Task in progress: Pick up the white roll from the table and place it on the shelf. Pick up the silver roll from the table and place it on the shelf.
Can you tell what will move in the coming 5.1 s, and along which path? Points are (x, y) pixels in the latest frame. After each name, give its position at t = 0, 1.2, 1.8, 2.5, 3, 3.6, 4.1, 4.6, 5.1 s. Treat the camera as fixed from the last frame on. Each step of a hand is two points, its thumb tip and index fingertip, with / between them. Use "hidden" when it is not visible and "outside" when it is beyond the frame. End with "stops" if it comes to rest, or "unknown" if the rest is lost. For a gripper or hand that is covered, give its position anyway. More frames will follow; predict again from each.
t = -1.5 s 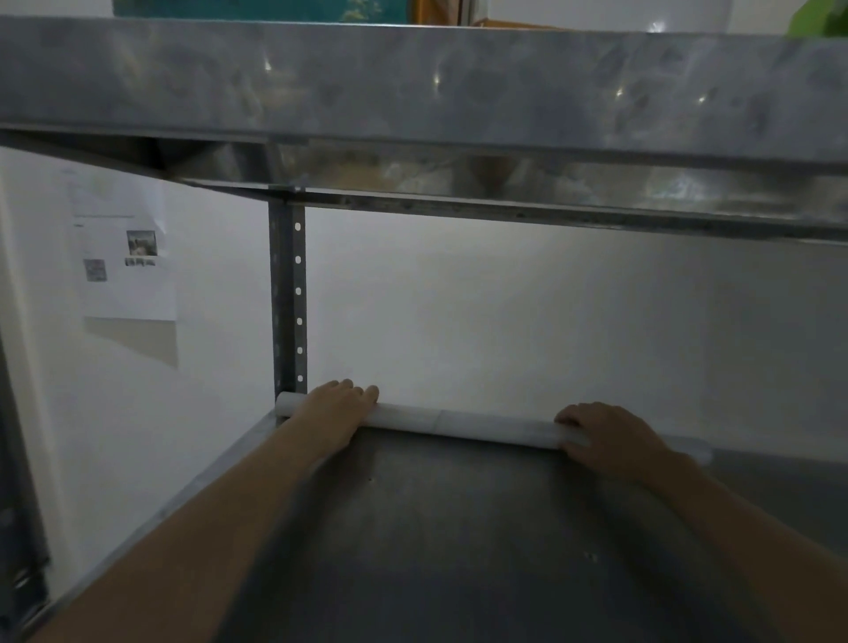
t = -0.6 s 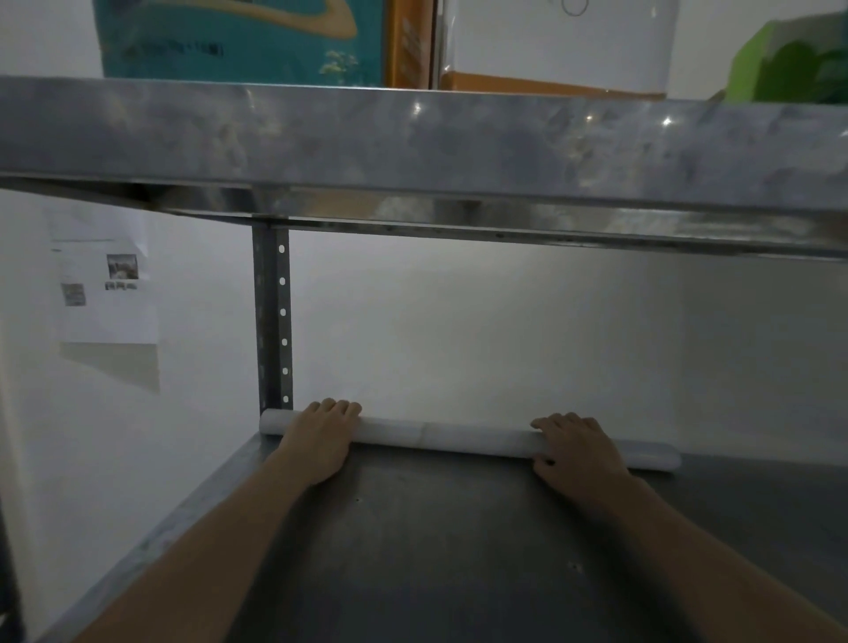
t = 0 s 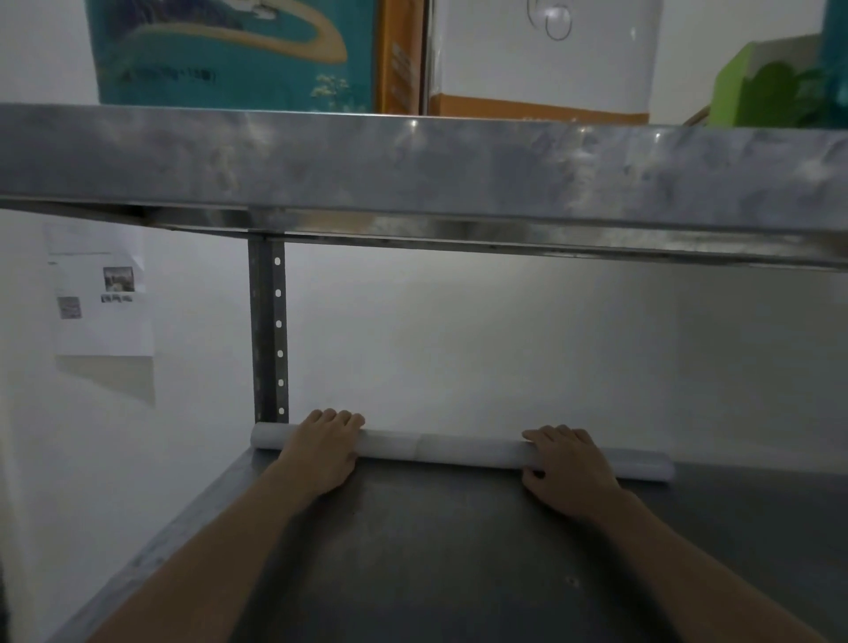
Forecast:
left hand: (347, 455)/(354, 432) (371, 461)/(375, 419) (360, 458)/(366, 426) (366, 459)/(370, 419) (360, 462)/(365, 420) (373, 457)/(370, 409) (399, 559)/(382, 474) unknown
right hand: (526, 467)/(524, 432) (518, 469)/(516, 427) (515, 467)/(512, 434) (530, 478)/(527, 442) (527, 472)/(525, 433) (505, 465)/(521, 427) (600, 583)/(606, 506) unknown

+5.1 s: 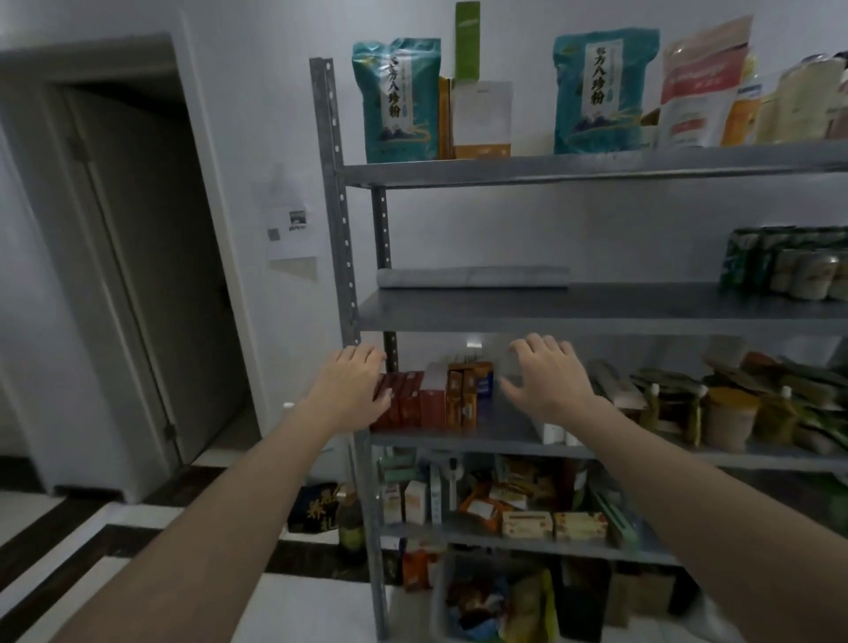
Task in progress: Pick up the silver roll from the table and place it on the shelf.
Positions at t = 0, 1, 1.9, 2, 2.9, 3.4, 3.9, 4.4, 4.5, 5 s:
left hand: (394, 387)/(384, 354) outside/(111, 626) unknown
right hand: (498, 375)/(510, 348) (384, 574)/(392, 495) unknown

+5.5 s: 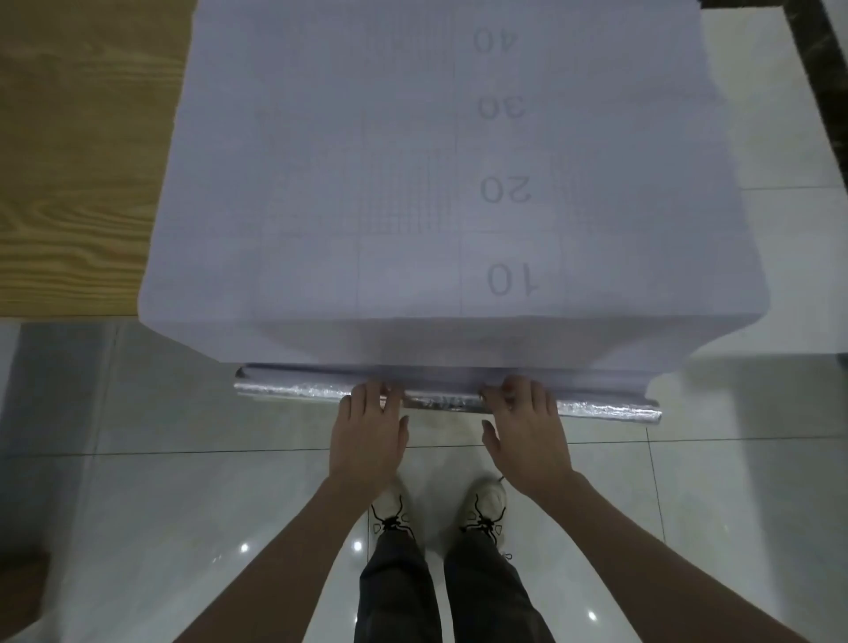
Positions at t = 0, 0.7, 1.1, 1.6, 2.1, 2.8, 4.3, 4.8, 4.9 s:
silver foil roll with white numbered backing: (448, 399) (442, 454) (440, 487) (438, 502) (444, 492) (439, 481) (452, 466) (452, 461) (450, 460)
left hand: (399, 423)/(389, 396) (396, 463)/(391, 449) (386, 493)/(373, 484) (359, 503)/(347, 491) (346, 489)/(332, 480) (326, 480)/(312, 473) (329, 476)/(306, 457) (326, 471)/(302, 452) (325, 466)/(299, 450)
right hand: (494, 427)/(495, 397) (498, 458)/(508, 444) (529, 488)/(524, 484) (519, 508)/(521, 492) (532, 481)/(537, 476) (535, 475)/(542, 467) (552, 457)/(574, 443) (554, 456)/(576, 438) (548, 464)/(574, 439)

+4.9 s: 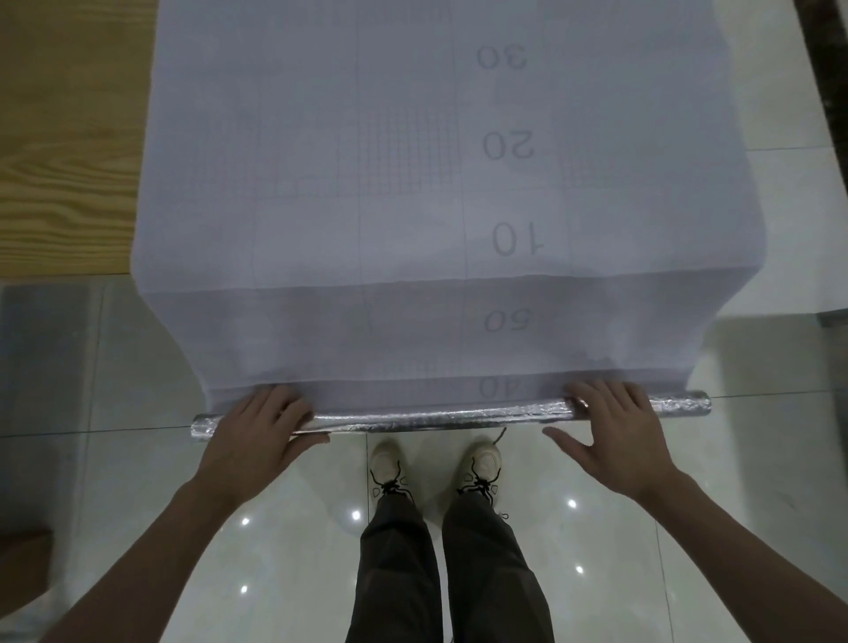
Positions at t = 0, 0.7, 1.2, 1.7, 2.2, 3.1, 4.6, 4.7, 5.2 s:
silver foil roll with white numbered backing: (450, 416) (448, 401) (447, 392) (446, 383) (449, 372) (451, 349) (449, 313) (448, 309) (454, 292)
left hand: (328, 424)/(301, 411) (322, 408)/(297, 393) (322, 400)/(296, 382) (319, 394)/(292, 373) (308, 379)/(286, 362) (296, 357)/(273, 339) (275, 317)/(260, 289) (279, 318)/(259, 289) (269, 297)/(256, 274)
right hand: (546, 415)/(571, 392) (554, 392)/(574, 377) (554, 378)/(576, 362) (560, 367)/(578, 350) (564, 363)/(593, 345) (578, 343)/(609, 317) (592, 314)/(630, 280) (601, 307)/(632, 280) (615, 289)/(632, 266)

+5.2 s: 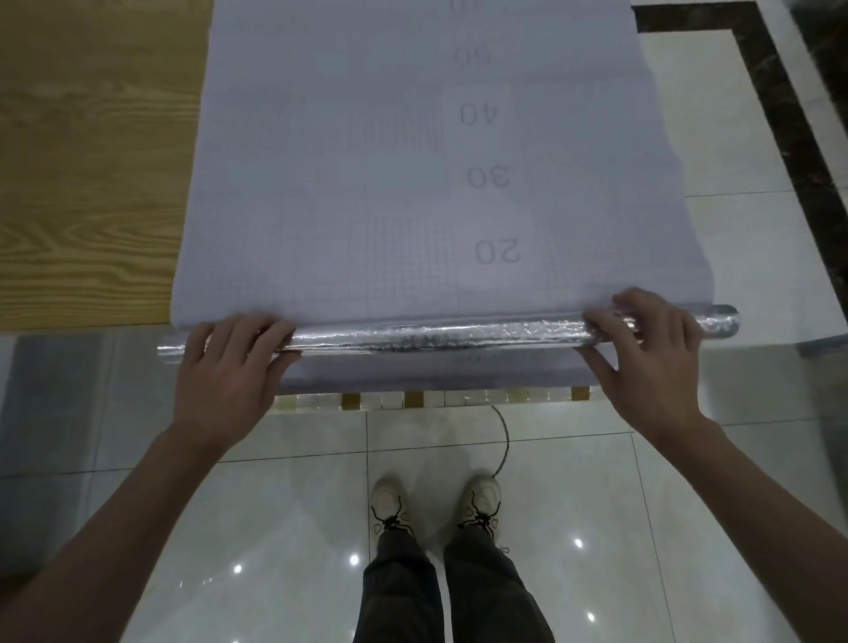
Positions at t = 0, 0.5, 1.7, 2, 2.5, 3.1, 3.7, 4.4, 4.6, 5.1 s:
silver foil roll with white numbered backing: (448, 335) (449, 310) (456, 267) (451, 251) (439, 235) (436, 213) (439, 219) (437, 220) (438, 219) (445, 222)
left hand: (289, 342)/(278, 322) (288, 325)/(277, 300) (326, 306)/(326, 273) (338, 284)/(328, 248) (348, 264)/(340, 237) (339, 218)/(335, 214) (348, 230)/(340, 213) (348, 240)/(345, 207) (343, 226)/(345, 213) (338, 213)/(336, 223)
right hand: (586, 331)/(598, 311) (582, 311)/(599, 271) (564, 270)/(562, 246) (552, 265)/(566, 228) (534, 252)/(549, 222) (531, 215)/(538, 190) (519, 217)/(530, 207) (507, 221)/(522, 206) (507, 225)/(520, 206) (516, 231)/(530, 214)

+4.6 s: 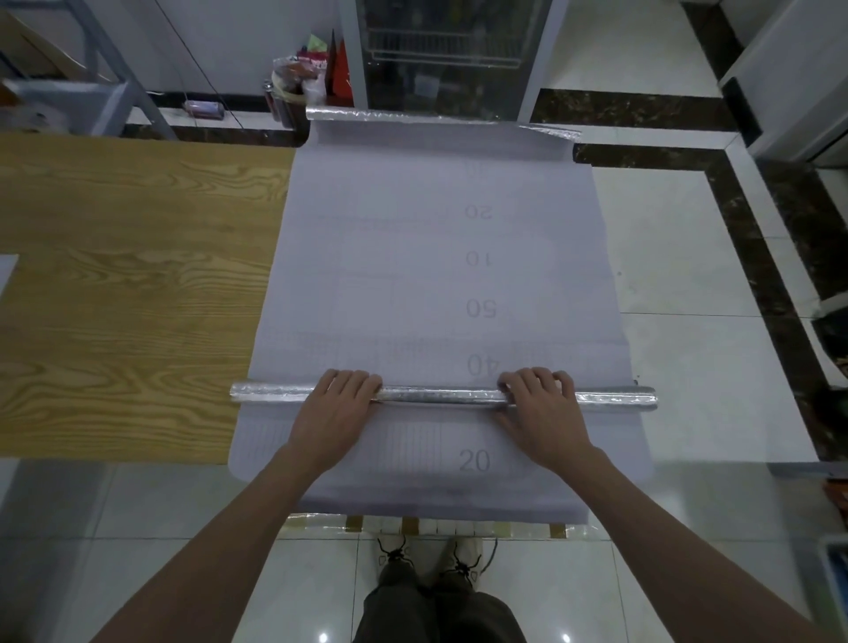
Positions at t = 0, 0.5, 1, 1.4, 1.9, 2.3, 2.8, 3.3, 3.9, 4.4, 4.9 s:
silver foil roll with white numbered backing: (444, 395) (449, 400) (449, 399) (448, 407) (440, 415) (438, 409) (444, 409) (449, 415) stops
left hand: (371, 397)/(373, 383) (370, 396)/(365, 390) (365, 389)/(364, 379) (359, 398)/(355, 394) (372, 420)/(347, 405) (371, 408)/(347, 402) (371, 408)/(361, 392) (369, 418)/(363, 397) (370, 419)/(366, 398) (368, 417)/(366, 392) (377, 422)/(369, 395)
right hand: (497, 406)/(508, 387) (503, 409)/(516, 394) (503, 410)/(514, 386) (501, 415)/(513, 394) (494, 420)/(502, 402) (494, 408)/(505, 398) (501, 416)/(510, 392) (503, 423)/(515, 401) stops

